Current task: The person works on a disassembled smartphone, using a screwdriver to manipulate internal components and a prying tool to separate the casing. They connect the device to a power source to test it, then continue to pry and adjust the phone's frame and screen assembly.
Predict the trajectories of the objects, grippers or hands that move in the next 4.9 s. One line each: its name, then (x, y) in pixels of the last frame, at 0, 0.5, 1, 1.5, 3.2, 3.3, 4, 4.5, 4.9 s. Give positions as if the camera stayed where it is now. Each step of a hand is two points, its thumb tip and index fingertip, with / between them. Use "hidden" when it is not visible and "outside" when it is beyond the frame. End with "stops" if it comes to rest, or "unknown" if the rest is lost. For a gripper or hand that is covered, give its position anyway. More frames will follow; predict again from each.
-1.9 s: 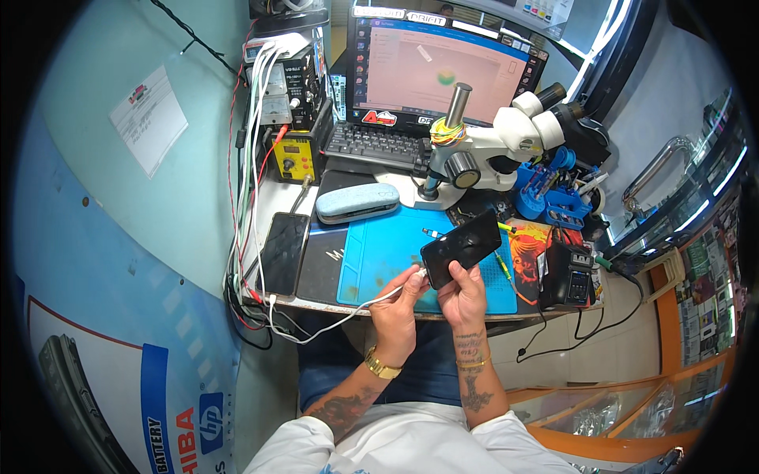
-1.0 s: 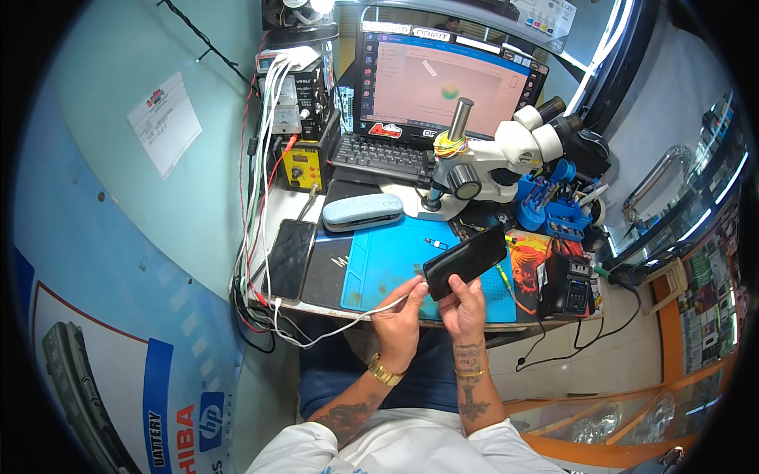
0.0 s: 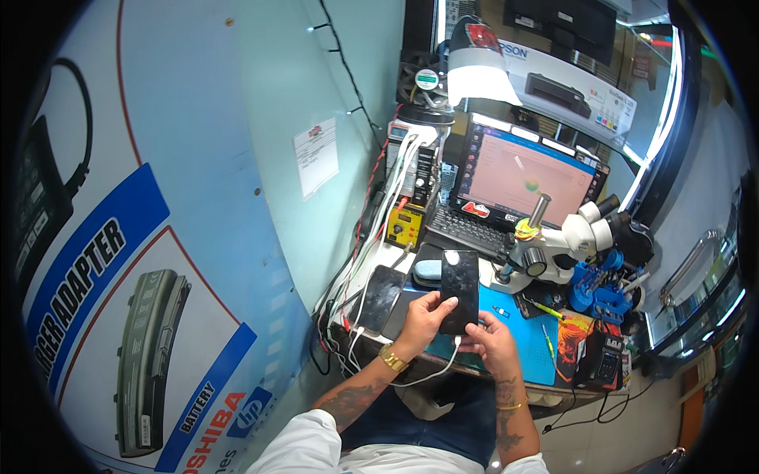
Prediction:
black smartphone with open back: (459, 292) (451, 302) (434, 295) (437, 276) (454, 305) stops
white charging cable: (429, 377) (424, 380) (422, 354) hidden (425, 377) stops
left hand: (454, 302)/(458, 302) (441, 310)/(441, 309) (428, 319)/(428, 299) (418, 316)/(419, 289) (446, 312)/(450, 305) (446, 312)/(450, 305) (445, 311)/(449, 304) (442, 311)/(446, 302) (431, 307)/(443, 302)
right hand: (467, 327)/(466, 314) (454, 336)/(454, 327) (441, 320)/(435, 318) (439, 309)/(438, 303) (463, 328)/(462, 325) stops

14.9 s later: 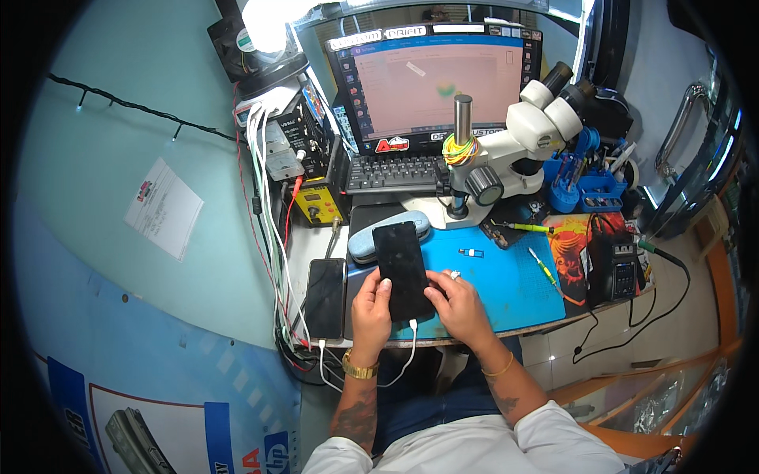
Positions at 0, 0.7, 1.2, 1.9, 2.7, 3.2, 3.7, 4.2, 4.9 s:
black smartphone with open back: (403, 270) (401, 276) (398, 287) (396, 378) (410, 381) (409, 378) (409, 378) (403, 390) (396, 400)
white charging cable: (403, 370) (400, 373) (402, 375) (412, 420) (420, 431) (421, 429) (422, 426) (418, 435) (406, 444)
left hand: (386, 280)/(391, 266) (384, 286)/(390, 270) (380, 299)/(387, 285) (363, 359)/(381, 355) (378, 354)/(398, 356) (374, 353)/(399, 352) (380, 357)/(397, 355) (369, 363)/(387, 364) (366, 370)/(381, 372)
right hand: (428, 289)/(429, 277) (429, 293)/(429, 282) (415, 314)/(417, 300) (416, 383)/(411, 376) (421, 378)/(414, 376) (421, 375)/(418, 376) (420, 374)/(419, 378) (411, 381)/(403, 381) (404, 396)/(403, 399)

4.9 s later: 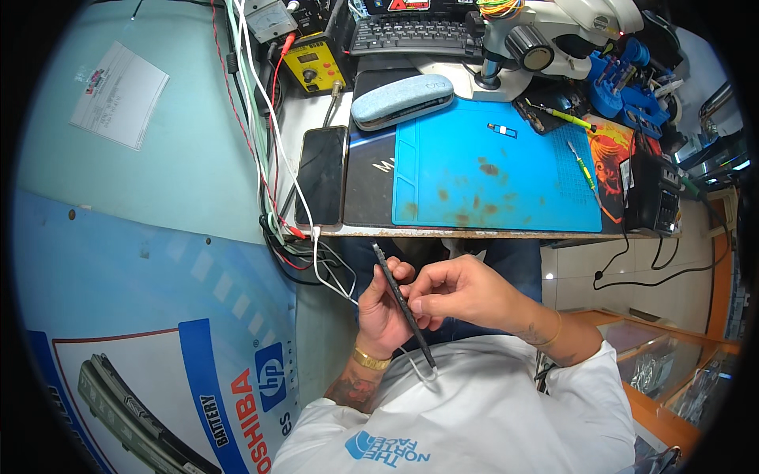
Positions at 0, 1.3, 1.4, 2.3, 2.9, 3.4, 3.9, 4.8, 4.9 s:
black smartphone with open back: (404, 307) (392, 316) (401, 299) (392, 272) (372, 297) (370, 296) (374, 294) (399, 294) (399, 294)
white charging cable: (414, 365) (337, 285) (423, 355) (334, 282) (322, 280) (324, 281) (324, 281) (413, 339) (412, 339)
left hand: (368, 267)/(387, 270) (362, 286)/(375, 279) (361, 271)/(375, 267) (360, 254)/(377, 252) (337, 276)/(349, 269) (336, 278)/(347, 267) (329, 266)/(348, 264) (350, 263)/(371, 265) (351, 263)/(373, 265)
right hand: (415, 302)/(414, 307) (407, 328)/(397, 312) (418, 324)/(410, 296) (420, 319)/(420, 289) (400, 369)/(391, 321) (400, 361)/(387, 311) (404, 356)/(393, 306) (402, 279)/(401, 280) (402, 279)/(401, 281)

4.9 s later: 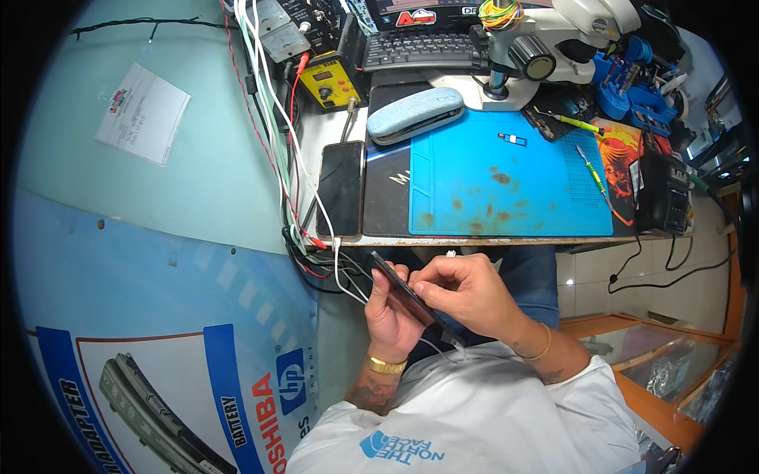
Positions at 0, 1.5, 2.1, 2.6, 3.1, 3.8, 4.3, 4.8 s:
black smartphone with open back: (415, 301) (417, 298) (420, 298) (431, 293) stops
white charging cable: (428, 344) (439, 352) (440, 354) (443, 358) stops
left hand: (370, 272)/(390, 273) (385, 269)/(403, 272) (384, 269)/(407, 269) (398, 262)/(418, 257) (407, 263)/(416, 254) (407, 263)/(415, 251) (398, 260)/(416, 259) unknown
right hand: (418, 286)/(417, 288) (431, 285)/(426, 286) (436, 286)/(430, 287) (452, 279)/(446, 279) stops

